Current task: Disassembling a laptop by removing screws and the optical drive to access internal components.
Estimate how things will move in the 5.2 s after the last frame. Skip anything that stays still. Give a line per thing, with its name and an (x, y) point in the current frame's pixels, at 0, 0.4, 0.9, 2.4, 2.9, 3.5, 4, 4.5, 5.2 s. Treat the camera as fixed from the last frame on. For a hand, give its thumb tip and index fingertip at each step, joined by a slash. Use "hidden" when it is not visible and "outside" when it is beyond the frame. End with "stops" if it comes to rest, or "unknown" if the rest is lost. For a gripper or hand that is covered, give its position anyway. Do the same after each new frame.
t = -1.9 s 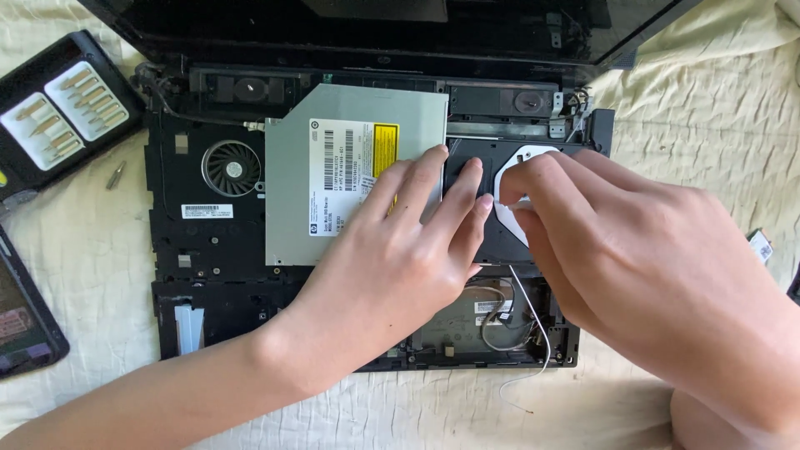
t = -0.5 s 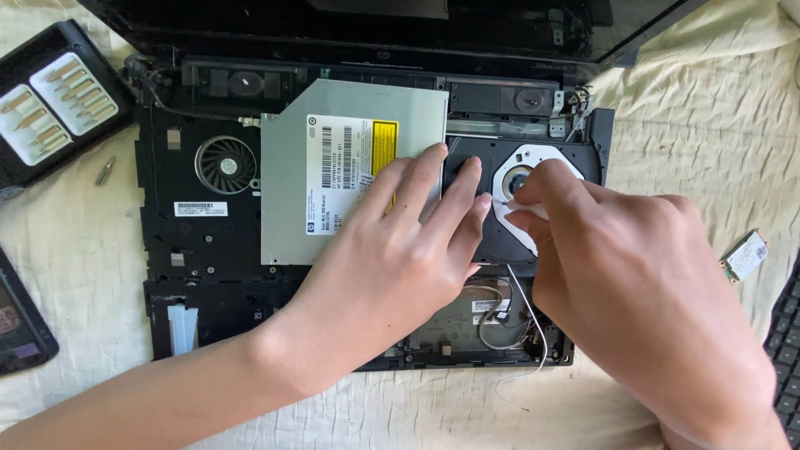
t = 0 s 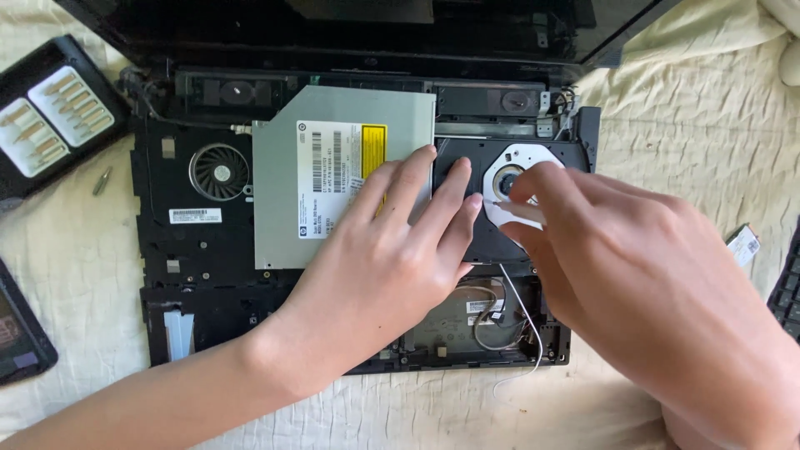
silver optical drive with black tray: (388, 174) (389, 173) (389, 174) (403, 178) (400, 177) (397, 178) (396, 182) (400, 191) (411, 196)
white precision screwdriver: (522, 212) (517, 209) (535, 207) (637, 92) (609, 86) (559, 99) (571, 114) (586, 184) (607, 180)
left hand: (457, 248)/(460, 197) (459, 250)/(457, 201) (460, 252)/(463, 200) (444, 202)/(450, 170) (448, 205)/(443, 177) (441, 204)/(436, 173) (446, 202)/(449, 167) (493, 217)/(494, 204) (467, 193)/(473, 207)
right hand: (522, 227)/(545, 200) (528, 212)/(541, 205) (536, 205)/(546, 203) (574, 96)/(603, 99) (572, 91)/(564, 86) (539, 108)/(529, 93) (517, 129)/(520, 118) (498, 225)/(503, 217) (533, 194)/(514, 209)

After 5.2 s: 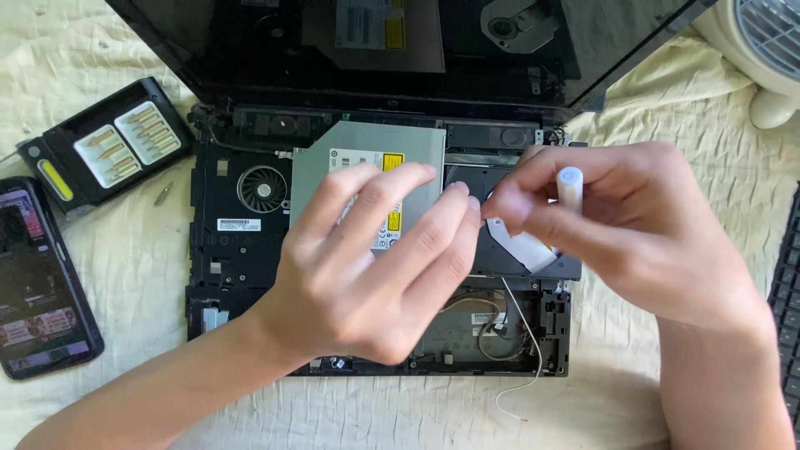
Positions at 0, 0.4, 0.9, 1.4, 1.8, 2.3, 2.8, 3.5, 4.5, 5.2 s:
white precision screwdriver: (570, 194) (622, 234) (616, 250) (628, 243) (621, 240) (617, 246) (625, 249) (596, 225) (564, 162) (538, 174)
left hand: (456, 199)/(460, 209) (477, 231)/(492, 229) (466, 216)/(483, 230) (471, 215)/(488, 226) (471, 217)/(483, 230) (472, 215)/(483, 228) (473, 216)/(488, 231) (478, 226)/(486, 215) (478, 299)/(506, 225) (478, 299)/(506, 225)
right hand: (513, 205)/(498, 218) (590, 234)/(572, 211) (535, 279)/(587, 220) (555, 267)/(602, 213) (543, 263)/(590, 210) (539, 273)/(584, 218) (546, 269)/(596, 223) (529, 217)/(584, 193) (536, 173)/(562, 155) (526, 175)/(543, 160)

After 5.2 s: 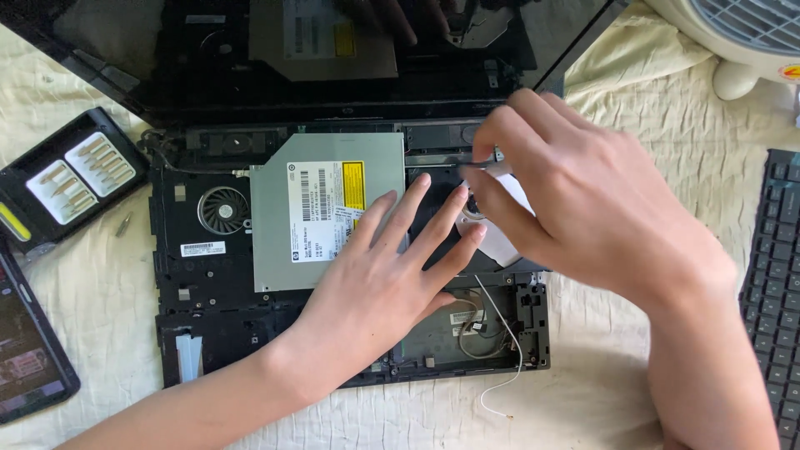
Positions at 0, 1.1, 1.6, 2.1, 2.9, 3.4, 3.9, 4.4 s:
left hand: (454, 297)/(474, 221) (450, 295)/(472, 220) (451, 294)/(473, 220) (450, 294)/(473, 220) (449, 285)/(473, 220) (443, 280)/(473, 219) (445, 281)/(473, 218) (433, 281)/(473, 220)
right hand: (485, 169)/(501, 153) (512, 183)/(516, 140) (502, 169)/(497, 149) (506, 174)/(503, 153) (518, 145)/(493, 120) (492, 144)/(485, 127) (473, 149)/(497, 158) (493, 166)/(481, 120)

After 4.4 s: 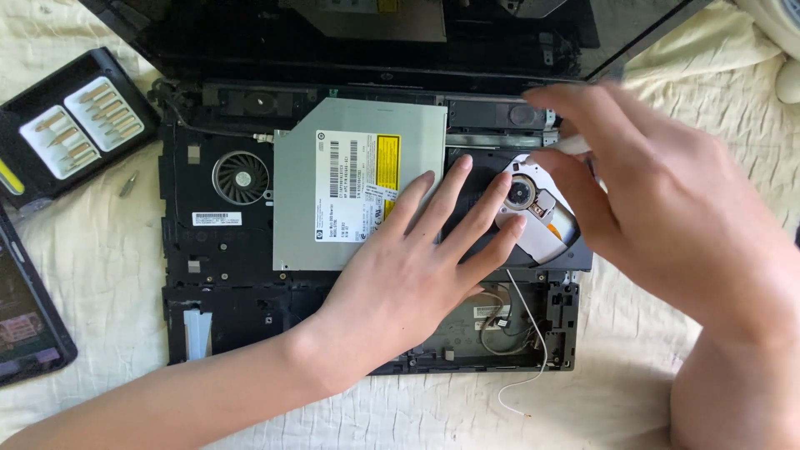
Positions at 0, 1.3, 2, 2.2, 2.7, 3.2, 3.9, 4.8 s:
silver optical drive with black tray: (398, 185) (397, 187) (395, 192) (395, 193) (390, 187) (385, 187) (386, 191) (384, 194)
white precision screwdriver: (570, 146) (559, 152) (551, 155) (548, 158) (555, 168) (560, 153) (545, 159) (584, 128)
left hand: (460, 271)/(513, 210) (480, 280)/(516, 210) (481, 282)/(514, 211) (484, 287)/(504, 220) (474, 278)/(501, 212) (470, 284)/(496, 213) (479, 291)/(510, 209) (477, 290)/(508, 216)
right hand: (551, 152)/(545, 98) (548, 154)/(552, 123) (550, 143)/(551, 111) (545, 138)/(553, 113) (572, 185)/(558, 161) (566, 136)/(590, 149) (557, 173)/(574, 156) (534, 125)/(562, 137)

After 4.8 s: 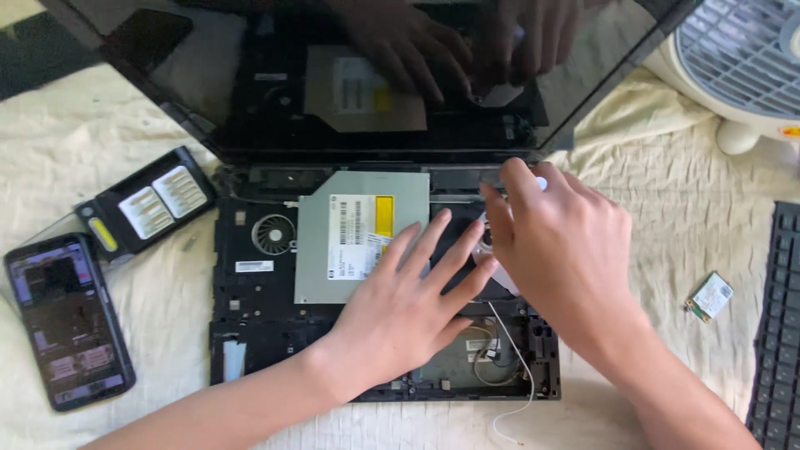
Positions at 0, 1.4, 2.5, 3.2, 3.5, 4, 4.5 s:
silver optical drive with black tray: (390, 238) (406, 289) (397, 200) (352, 198) (393, 199) (544, 277) (524, 269)
white precision screwdriver: (538, 185) (536, 231) (604, 230) (607, 241) (653, 242) hidden hidden
left hand: (469, 318)/(488, 254) (400, 351)/(409, 246) (330, 222)/(320, 168) (220, 157)/(224, 166) (241, 148)/(250, 175) (434, 263)/(466, 274) (442, 251)/(477, 269)
right hand: (501, 183)/(521, 192) (525, 230)/(536, 203) (569, 238)/(597, 199) (583, 240)/(600, 222) (630, 236)/(615, 241) (682, 234)/(648, 258) (621, 245)/(593, 300)

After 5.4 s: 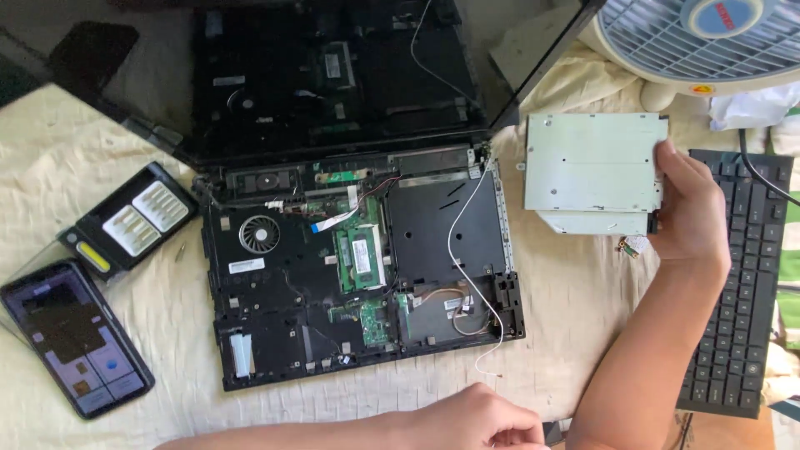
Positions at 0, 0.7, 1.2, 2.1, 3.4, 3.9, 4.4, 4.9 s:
silver optical drive with black tray: (594, 171) (580, 186) stops
white precision screwdriver: hidden (675, 181) (228, 280) hidden hidden hidden hidden hidden
left hand: (528, 446)/outside (504, 443)/outside (494, 435)/(487, 436) (528, 424)/(532, 426) (540, 418)/(547, 432) (540, 417)/(548, 431) (537, 414)/(545, 429) (533, 413)/(542, 430)
right hand: (672, 148)/(645, 154) (646, 184)/(656, 171) (244, 289)/(233, 276) (235, 282)/(224, 274) (235, 301)/(195, 287) (234, 288)/(215, 278) (241, 307)/(200, 293) (232, 299)/(189, 294)

